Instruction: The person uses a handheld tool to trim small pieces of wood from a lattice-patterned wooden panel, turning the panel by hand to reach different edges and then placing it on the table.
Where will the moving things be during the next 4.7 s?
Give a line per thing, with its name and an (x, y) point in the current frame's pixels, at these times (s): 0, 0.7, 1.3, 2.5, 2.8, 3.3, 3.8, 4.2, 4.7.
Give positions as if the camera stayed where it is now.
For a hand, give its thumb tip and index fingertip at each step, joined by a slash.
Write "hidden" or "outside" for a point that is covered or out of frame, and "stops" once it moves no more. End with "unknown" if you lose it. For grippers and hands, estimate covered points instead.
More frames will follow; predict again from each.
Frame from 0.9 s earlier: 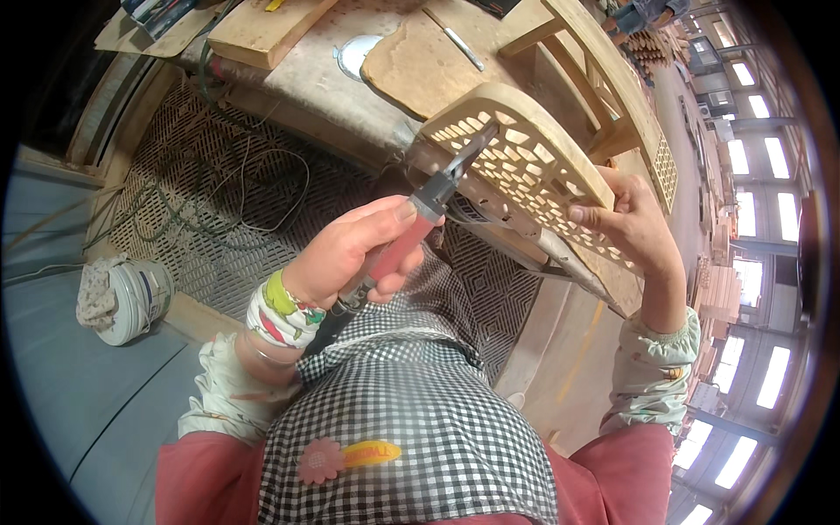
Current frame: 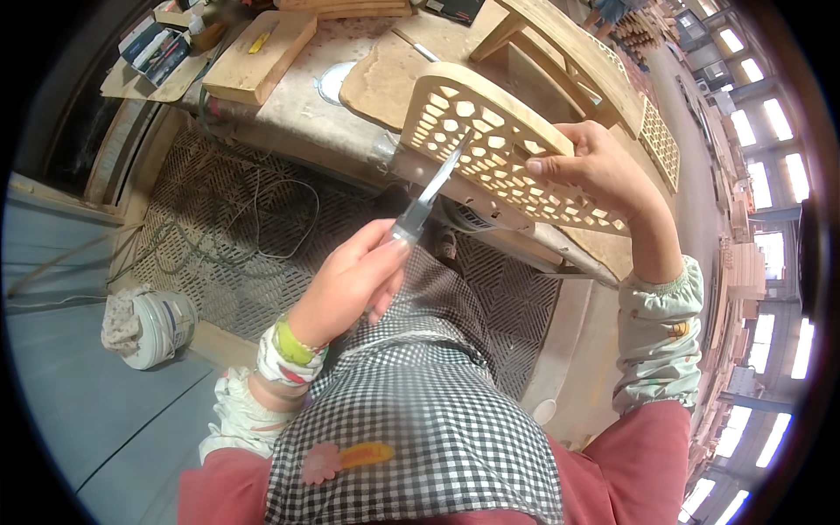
wooden lattice panel with rounded corners: (505, 154) (504, 156) (510, 151) (556, 158) (534, 147) (503, 142) (489, 156) stops
red-handled trimming knife: (412, 222) (426, 199) (337, 181) (341, 91) (345, 91) (321, 198) (396, 201) (404, 196) (406, 216)
left hand: (397, 242)/(413, 238) (418, 202)/(435, 214) (332, 254)/(324, 195) (341, 93)/(339, 109) (343, 96)/(347, 112) (320, 214)/(322, 221) (393, 229)/(394, 210) (396, 209)/(405, 220) (396, 231)/(403, 229)
right hand: (526, 169)/(529, 156) (524, 171)/(527, 156) (521, 162)/(521, 141) (558, 167)/(591, 177) (556, 167)/(590, 184) (577, 154)/(597, 128) (551, 168)/(589, 197) (552, 170)/(592, 199) (554, 159)/(594, 192)

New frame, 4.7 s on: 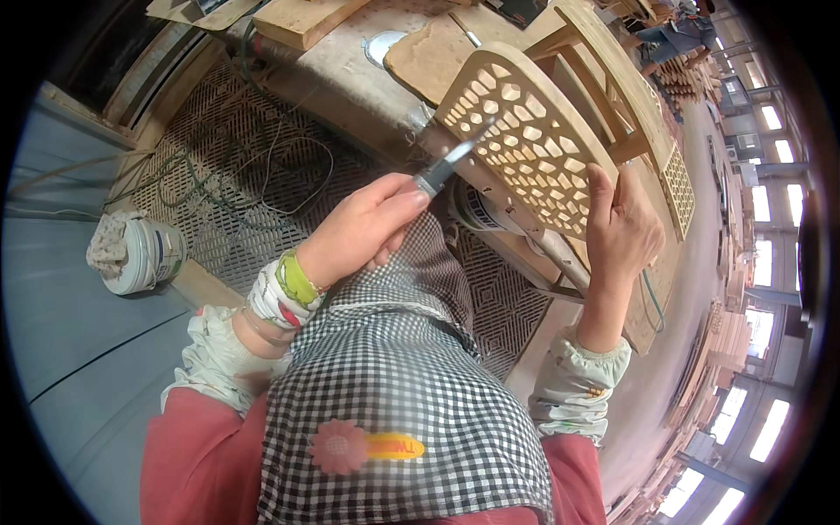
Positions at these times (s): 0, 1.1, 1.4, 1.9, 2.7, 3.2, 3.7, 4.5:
red-handled trimming knife: (429, 182) (448, 169) (447, 170) (451, 187) (444, 185) (445, 192) (437, 200) (446, 209)
left hand: (417, 193)/(422, 197) (437, 176)/(444, 180) (438, 169)/(446, 192) (430, 184)/(443, 210) (428, 195)/(439, 213) (430, 201)/(439, 222) (418, 218)/(429, 205) (432, 221)/(444, 231)

